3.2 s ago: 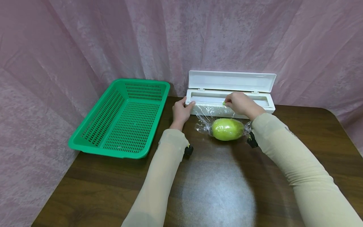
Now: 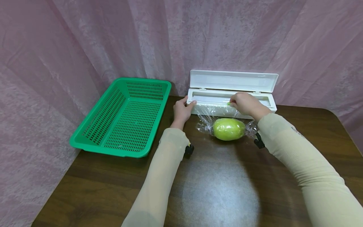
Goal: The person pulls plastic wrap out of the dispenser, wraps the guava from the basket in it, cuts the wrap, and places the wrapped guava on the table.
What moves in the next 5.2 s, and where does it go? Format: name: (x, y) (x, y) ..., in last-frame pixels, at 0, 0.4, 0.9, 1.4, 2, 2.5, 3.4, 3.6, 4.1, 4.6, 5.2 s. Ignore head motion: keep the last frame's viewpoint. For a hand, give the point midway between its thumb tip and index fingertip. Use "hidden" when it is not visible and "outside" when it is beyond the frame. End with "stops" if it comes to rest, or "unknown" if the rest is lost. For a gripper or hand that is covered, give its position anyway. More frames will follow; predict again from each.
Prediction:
small green slide cutter: (229, 104) (230, 104) (232, 104) (232, 104) (242, 105) (242, 104) (244, 105) (244, 105) (244, 104) (245, 105) (249, 105)
right hand: (228, 105) (229, 105) (230, 106) (231, 105) (240, 106) (240, 106) (241, 106) (242, 106) (243, 107) (244, 106) (247, 107)

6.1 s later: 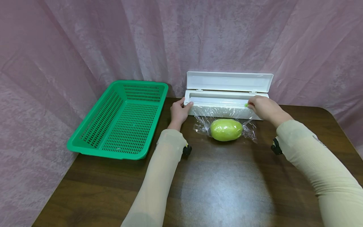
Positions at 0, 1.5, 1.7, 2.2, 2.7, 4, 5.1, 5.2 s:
right hand: (246, 107) (250, 107) (250, 107) (251, 107) (252, 107) (249, 106) (256, 107) (257, 107)

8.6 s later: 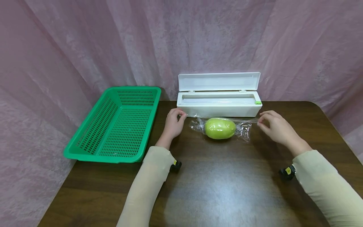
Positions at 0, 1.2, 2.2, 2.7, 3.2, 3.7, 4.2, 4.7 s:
left hand: (184, 116) (219, 128) (220, 132) (218, 131) (217, 129) (217, 129) (218, 130) (218, 132)
right hand: (256, 124) (253, 133) (233, 130) (231, 132) stops

